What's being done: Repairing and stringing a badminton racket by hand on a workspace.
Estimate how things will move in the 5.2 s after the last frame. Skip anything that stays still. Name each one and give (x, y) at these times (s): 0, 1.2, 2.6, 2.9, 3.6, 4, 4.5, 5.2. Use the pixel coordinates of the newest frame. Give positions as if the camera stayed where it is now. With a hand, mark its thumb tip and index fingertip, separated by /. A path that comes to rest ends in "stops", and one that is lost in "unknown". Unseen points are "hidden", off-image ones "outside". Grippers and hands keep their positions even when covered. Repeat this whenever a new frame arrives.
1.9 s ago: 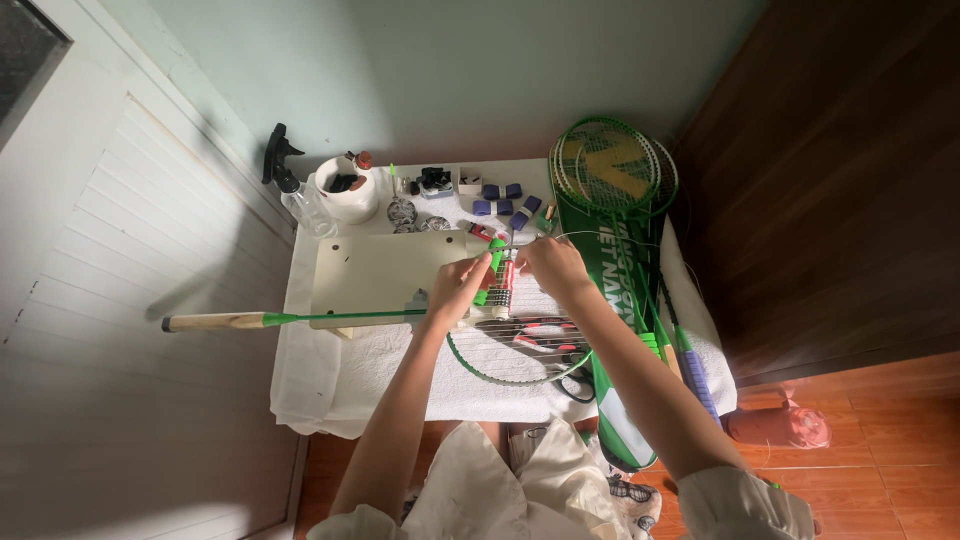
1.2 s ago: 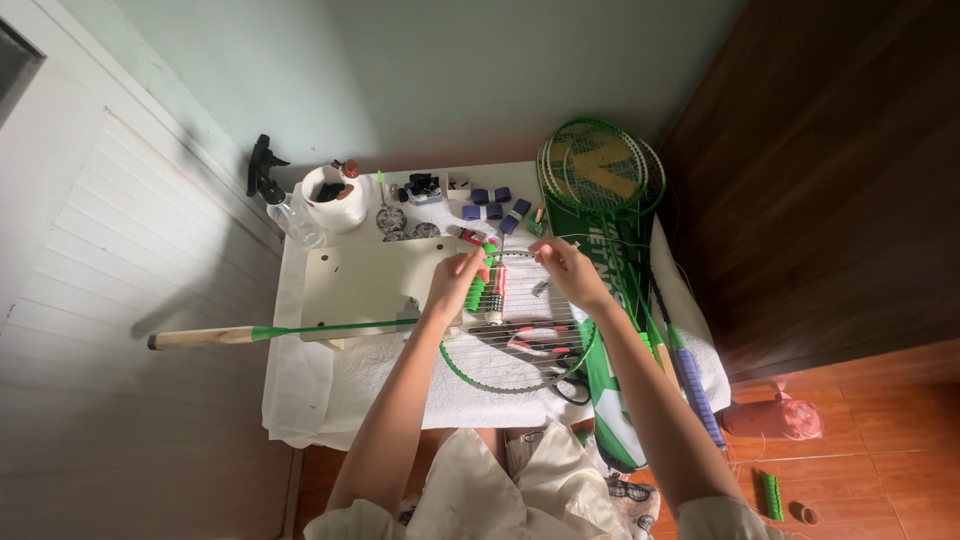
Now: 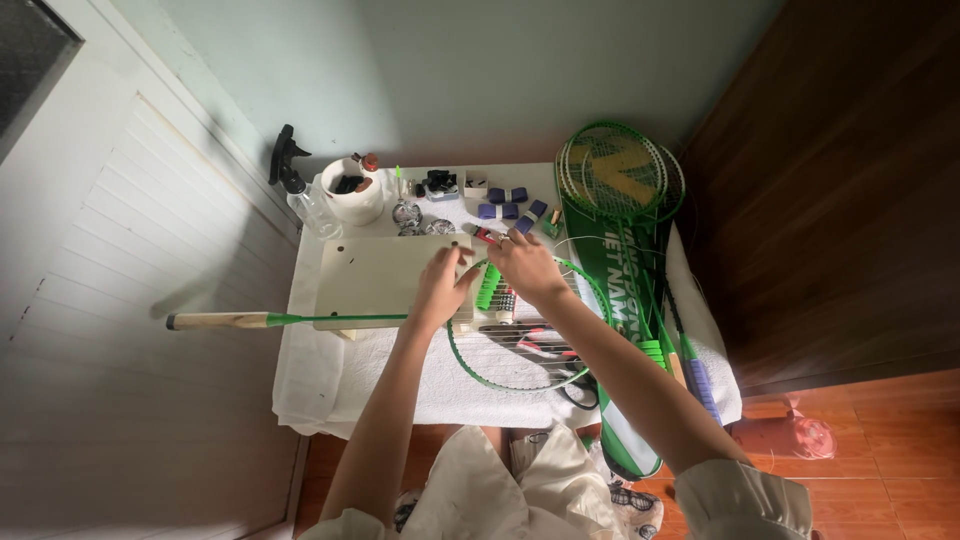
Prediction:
thin white racket string: (498, 245) (522, 251) (613, 233) (564, 222) (578, 209) (600, 214) (572, 220) (587, 241)
left hand: (478, 268)/(471, 256) (474, 268)/(464, 250) (474, 269)/(466, 272) (475, 269)/(465, 272) (474, 271)/(467, 267) (484, 262)/(484, 254) (482, 258)/(484, 253) (488, 260)/(483, 237)
right hand: (503, 259)/(500, 253) (529, 254)/(525, 254) (607, 233)/(616, 240) (580, 208)/(564, 221) (578, 206)/(574, 223) (612, 207)/(600, 220) (573, 240)/(567, 222) (592, 248)/(590, 245)

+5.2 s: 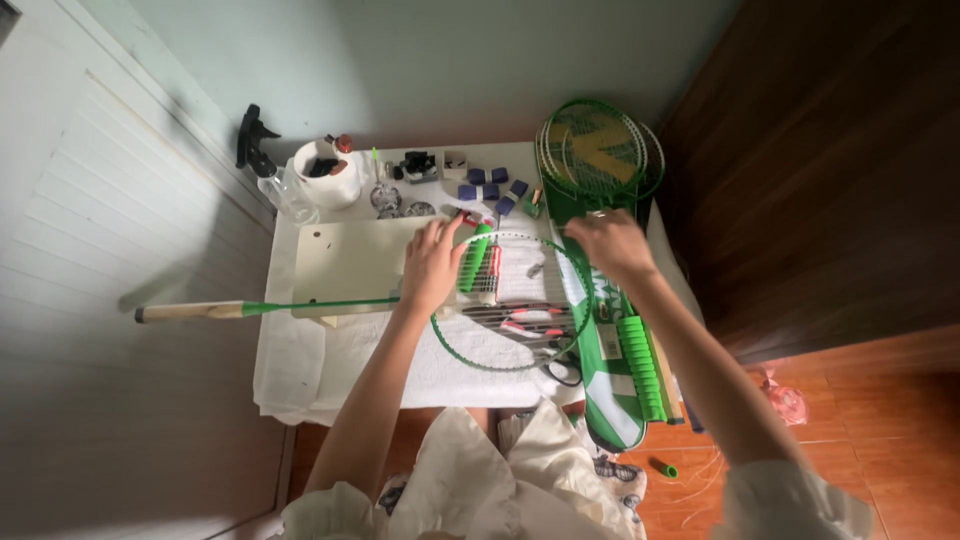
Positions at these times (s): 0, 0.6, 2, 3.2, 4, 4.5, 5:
thin white racket string: (567, 228) (557, 229) (512, 329) (506, 331) (504, 325) stops
left hand: (468, 250)/(463, 227) (519, 352)/(510, 311) (510, 376)/(500, 353) (509, 366)/(494, 343) (490, 331)/(492, 339) (488, 333)/(485, 324) (471, 313)/(482, 333)
right hand: (572, 234)/(571, 232) (590, 315)/(587, 287) (549, 325)/(543, 345) (530, 325)/(528, 325) (541, 314)/(530, 315) (546, 312)/(535, 323) (535, 314)/(528, 315)

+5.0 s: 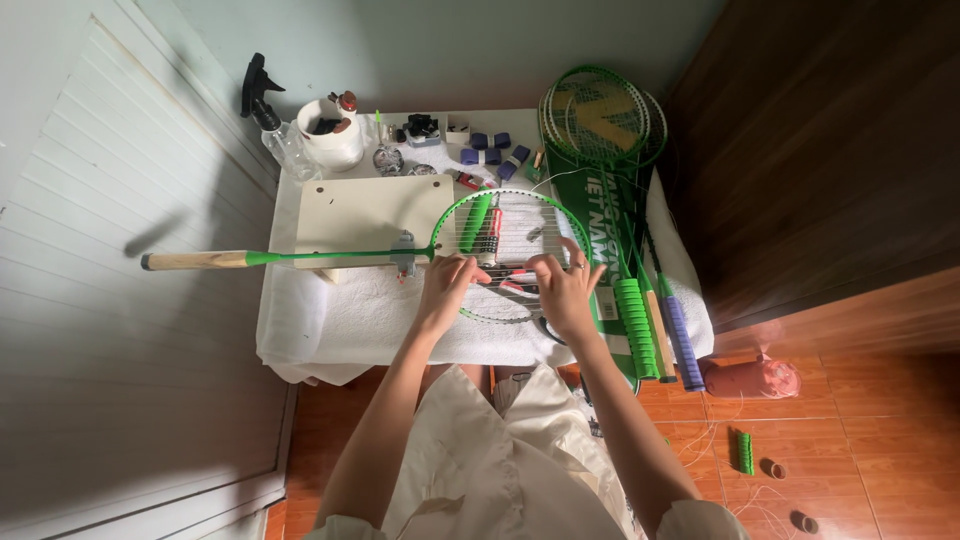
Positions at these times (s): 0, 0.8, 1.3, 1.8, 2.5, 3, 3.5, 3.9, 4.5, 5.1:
thin white racket string: (507, 272) (505, 272) (507, 267) (507, 266) (505, 260) (509, 257) stops
left hand: (473, 262)/(483, 283) (469, 257)/(477, 278) (469, 258)/(478, 277) (468, 251)/(478, 273) (479, 250)/(479, 272) (482, 247)/(487, 263) (467, 237)/(480, 263) (478, 248)/(482, 255) (471, 238)/(482, 262) (471, 237)/(479, 260)
right hand: (537, 266)/(530, 269) (551, 258)/(533, 274) (535, 259)/(536, 263) (549, 248)/(536, 267) (528, 254)/(527, 260) (538, 247)/(535, 266) (527, 248)/(525, 257) (536, 244)/(531, 259) (531, 248)/(526, 254) (540, 232)/(533, 253)

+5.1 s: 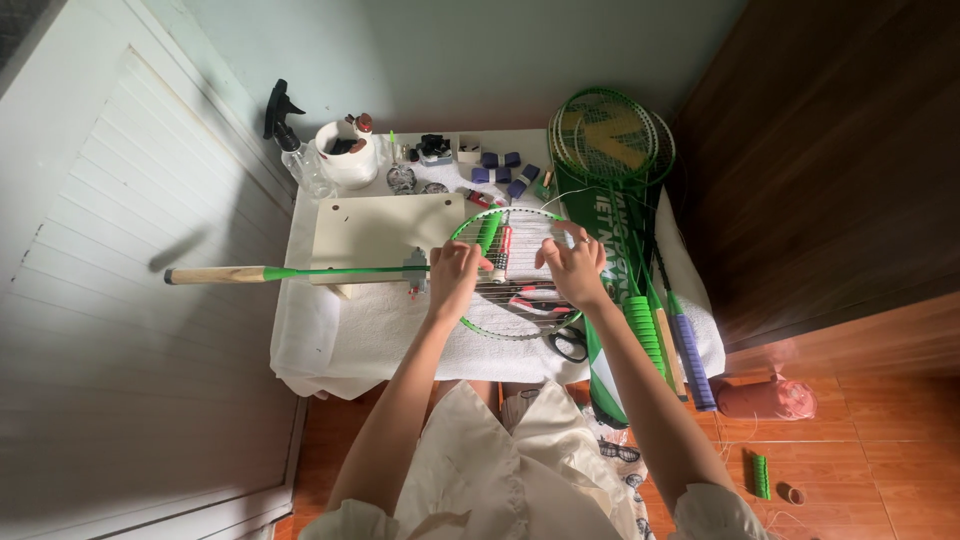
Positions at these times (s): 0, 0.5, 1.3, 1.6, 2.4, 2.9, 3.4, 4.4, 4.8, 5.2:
thin white racket string: (513, 262) (511, 261) (508, 256) (510, 255) (508, 252) (510, 246) (510, 245) (513, 239) stops
left hand: (477, 249)/(485, 271) (476, 248)/(484, 270) (471, 239)/(484, 267) (473, 238)/(483, 258) (471, 232)/(480, 262) (487, 239)/(484, 247) (475, 233)/(483, 253) (495, 242)/(481, 238) (498, 254)/(479, 256) (496, 242)/(489, 242)
right hand: (545, 244)/(538, 265) (534, 239)/(532, 264) (542, 237)/(529, 255) (536, 236)/(533, 261) (533, 241)/(530, 258) (537, 230)/(536, 255) (539, 228)/(529, 244) (540, 229)/(530, 246) (540, 232)/(531, 244) (545, 216)/(542, 226)

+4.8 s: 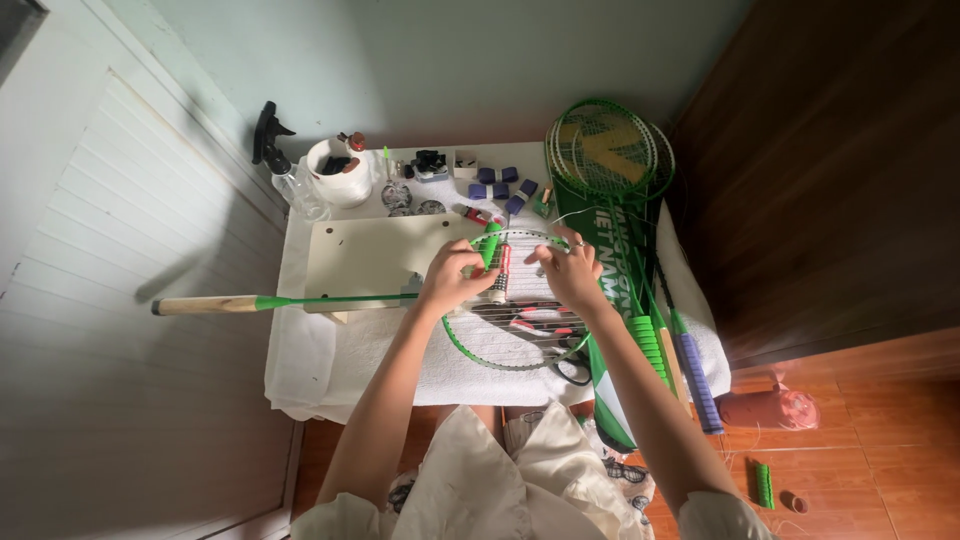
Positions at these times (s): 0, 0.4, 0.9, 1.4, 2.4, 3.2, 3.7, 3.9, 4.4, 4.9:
thin white racket string: (510, 261) (509, 254) (508, 256) (509, 254) (509, 246) (515, 238) (494, 232) (486, 231) (492, 230) (529, 238)
left hand: (495, 275)/(476, 277) (492, 264)/(486, 263) (484, 247)/(484, 272) (493, 258)/(487, 258) (491, 253)/(489, 246) (496, 228)/(491, 260) (488, 265)/(485, 254) (465, 263)/(459, 243) (459, 257)/(456, 249) (460, 256)/(457, 244)
right hand: (536, 252)/(528, 263) (542, 236)/(538, 245) (533, 248)/(528, 257) (533, 240)/(527, 260) (536, 229)/(528, 253) (535, 243)/(531, 246) (498, 247)/(502, 246) (495, 247)/(489, 234) (500, 245)/(497, 238) (538, 242)/(531, 244)

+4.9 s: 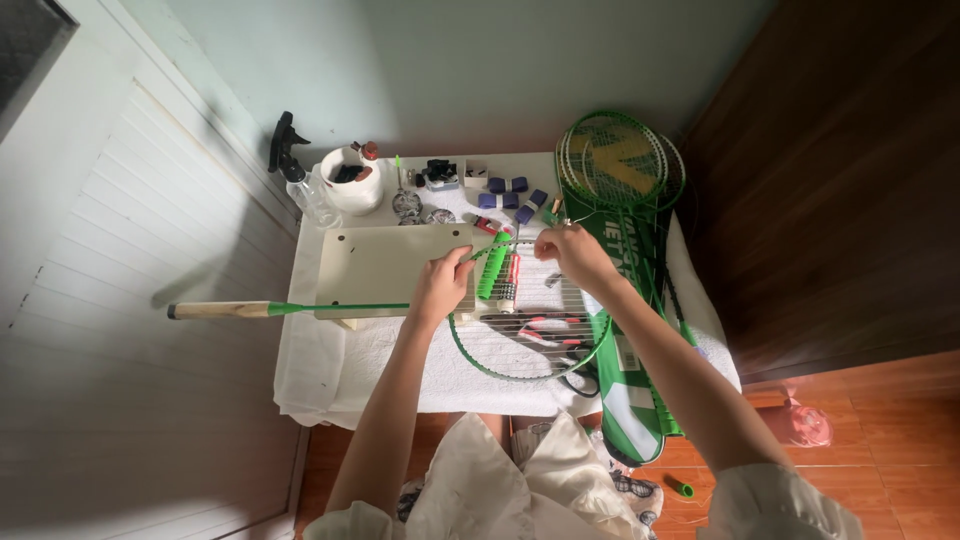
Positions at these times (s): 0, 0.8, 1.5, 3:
thin white racket string: (540, 245) (572, 233) (542, 205) (572, 417)
left hand: (471, 261)/(468, 249) (469, 261)/(466, 259) (468, 264)/(468, 258) (560, 392)/(602, 391)
right hand: (549, 248)/(542, 250) (574, 235)/(570, 235) (542, 214)/(535, 220) (571, 436)/(554, 420)

